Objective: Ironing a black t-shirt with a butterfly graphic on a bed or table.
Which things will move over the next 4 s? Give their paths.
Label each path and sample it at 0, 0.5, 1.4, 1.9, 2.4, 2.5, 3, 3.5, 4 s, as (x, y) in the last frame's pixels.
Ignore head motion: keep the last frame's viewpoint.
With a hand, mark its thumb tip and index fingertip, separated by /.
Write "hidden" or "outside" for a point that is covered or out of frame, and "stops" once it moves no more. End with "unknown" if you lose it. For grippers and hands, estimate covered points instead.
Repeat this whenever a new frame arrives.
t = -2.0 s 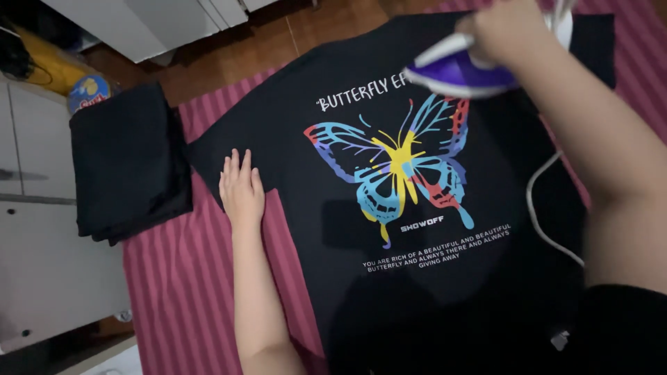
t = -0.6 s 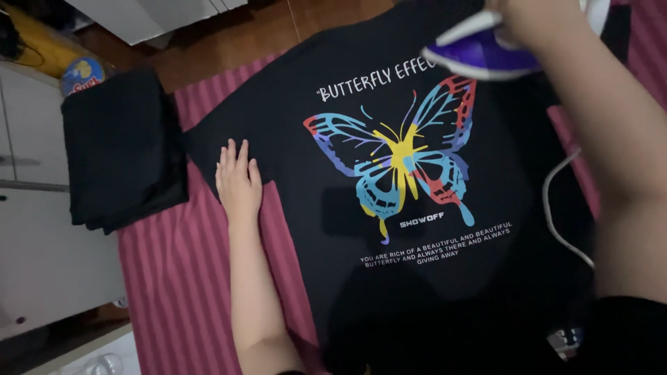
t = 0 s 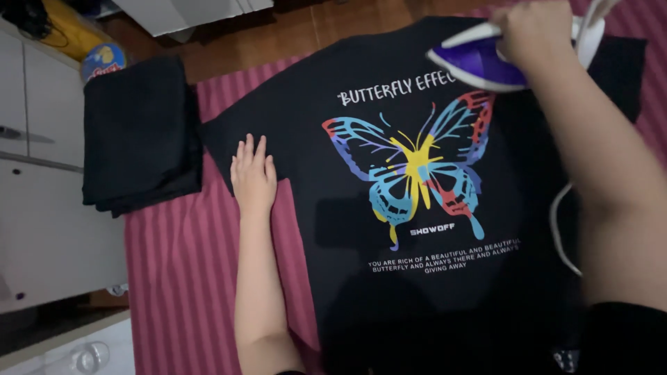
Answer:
purple and white iron: (505, 54) (485, 65) (430, 47) (400, 135) (362, 81) (361, 97) (359, 173) (373, 66) (383, 196)
left hand: (268, 157)/(261, 138) (268, 158)/(260, 138) (272, 159)/(264, 139) (270, 159)/(262, 139) (264, 157)/(257, 137) (262, 156)/(255, 136) (260, 155)/(253, 135) (261, 155)/(254, 135) (243, 157)/(246, 149)
right hand: (510, 42)/(502, 28) (490, 54)/(473, 36) (424, 27)/(416, 16) (395, 127)/(388, 123) (353, 63)/(348, 56) (353, 85)/(345, 76) (348, 163)/(349, 161) (371, 44)/(361, 38) (372, 188)/(371, 183)

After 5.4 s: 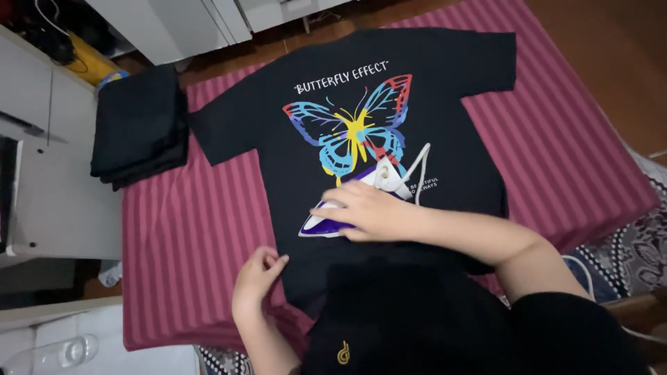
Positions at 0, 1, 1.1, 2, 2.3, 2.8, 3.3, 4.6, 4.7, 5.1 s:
purple and white iron: (354, 206) (366, 188) (364, 192) (475, 158) (444, 105) (490, 193) (380, 235) (443, 169) stops
left hand: (284, 257)/(270, 257) (333, 190)/(327, 159) (314, 209)/(293, 180) (307, 232)/(285, 212) (305, 230)/(285, 210) (292, 283)/(270, 248) (283, 297)/(274, 278) (293, 307)/(297, 306) (276, 305)/(282, 297) (295, 322)/(278, 329)
right hand: (342, 229)/(319, 213) (390, 247)/(385, 182) (373, 246)/(381, 189) (486, 179)/(507, 150) (453, 117)/(470, 92) (528, 219)/(523, 191) (427, 240)/(395, 218) (512, 263)/(523, 278) (546, 246)/(558, 267) (532, 264)/(540, 275)

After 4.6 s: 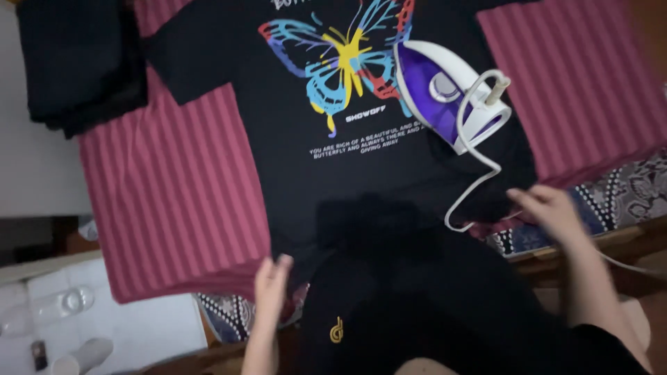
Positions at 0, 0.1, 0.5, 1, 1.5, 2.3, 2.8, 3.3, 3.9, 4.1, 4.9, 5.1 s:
purple and white iron: (448, 94) (448, 94) (448, 94) (448, 94) (432, 83) (314, 92) (311, 116) (477, 95) (476, 52) (443, 4) (366, 59) (356, 128)
left hand: (284, 256)/(289, 253) (264, 258)/(271, 248) (287, 269)/(271, 277) (268, 258)/(255, 265) (264, 198)/(255, 204) (277, 232)/(265, 235) (240, 199)/(249, 202) (303, 175)/(289, 154) (314, 183)/(291, 156) (315, 212)/(305, 183) (280, 225)/(269, 233) (279, 228)/(266, 240)
right hand: (516, 195)/(526, 210) (557, 176)/(567, 197) (537, 195)/(544, 205) (560, 172)/(568, 162) (442, 122)/(470, 81) (344, 91)/(327, 62) (348, 114)/(322, 81) (508, 117)/(525, 79) (506, 62)/(529, 33) (469, 8)/outside (407, 57)/(394, 22) (405, 122)/(379, 97)

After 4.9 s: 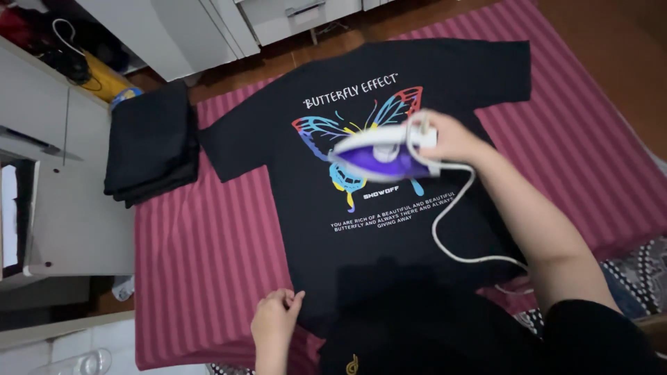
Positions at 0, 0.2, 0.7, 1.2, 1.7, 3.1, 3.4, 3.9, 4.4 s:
purple and white iron: (386, 152) (376, 207) (357, 256) (386, 234) (467, 134) (409, 86) (414, 73) (400, 88) (432, 92)
left hand: (301, 292)/(290, 300) (299, 296)/(286, 307) (292, 299)/(285, 303) (292, 301)/(286, 305) (298, 284)/(291, 294) (420, 75)/(411, 48) (419, 48)/(422, 31) (397, 66)/(401, 49) (429, 65)/(440, 50)
right hand: (419, 154)/(408, 128) (418, 205)/(395, 183) (402, 251)/(374, 235) (429, 237)/(408, 212) (476, 157)/(493, 116) (524, 57)/(531, 62) (527, 52)/(533, 60) (531, 46)/(535, 53) (537, 47)/(543, 51)

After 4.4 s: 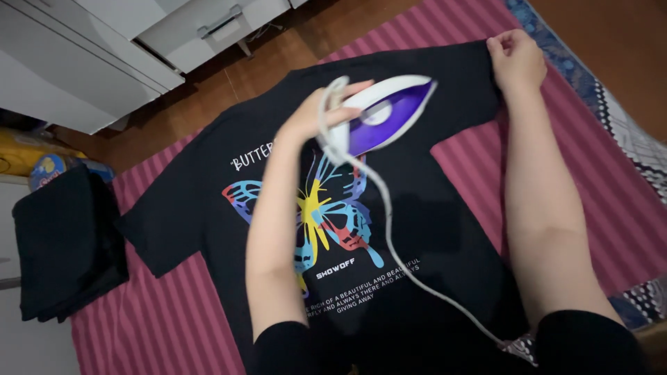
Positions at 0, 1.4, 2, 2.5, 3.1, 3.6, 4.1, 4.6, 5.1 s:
purple and white iron: (377, 115) (404, 129) (416, 121) (437, 84) (438, 85) (394, 96) (364, 98) (361, 119) (394, 132)
left hand: (357, 115)/(369, 85) (382, 129)/(400, 99) (399, 120)/(411, 86) (429, 78)/(432, 45) (435, 78)/(436, 46) (391, 94)/(381, 63) (358, 95)/(348, 68) (340, 122)/(343, 90) (370, 132)/(385, 103)
right hand: (491, 42)/(499, 44) (556, 89)/(541, 96) stops

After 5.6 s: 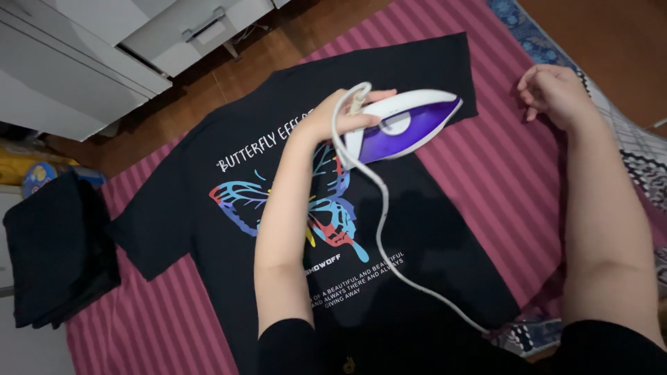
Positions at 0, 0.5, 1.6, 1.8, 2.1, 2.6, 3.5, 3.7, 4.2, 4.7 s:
purple and white iron: (398, 125) (426, 111) (446, 85) (443, 91) (438, 72) (444, 80) (421, 68) (422, 69) (418, 72) (420, 87)
left hand: (375, 125)/(392, 95) (413, 109)/(430, 77) (471, 76)/(454, 39) (472, 89)/(429, 54) (458, 97)/(437, 59) (363, 75)/(352, 49) (345, 72)/(336, 50) (344, 71)/(334, 47) (339, 73)/(331, 49) (340, 75)/(333, 51)
right hand: (536, 79)/(522, 87) (539, 80)/(525, 86) (547, 77)/(534, 86) (532, 75)/(531, 81) (436, 129)/(482, 66) (460, 124)/(496, 67) (442, 108)/(475, 50) (445, 106)/(476, 49) (444, 108)/(472, 43) (458, 128)/(474, 58)

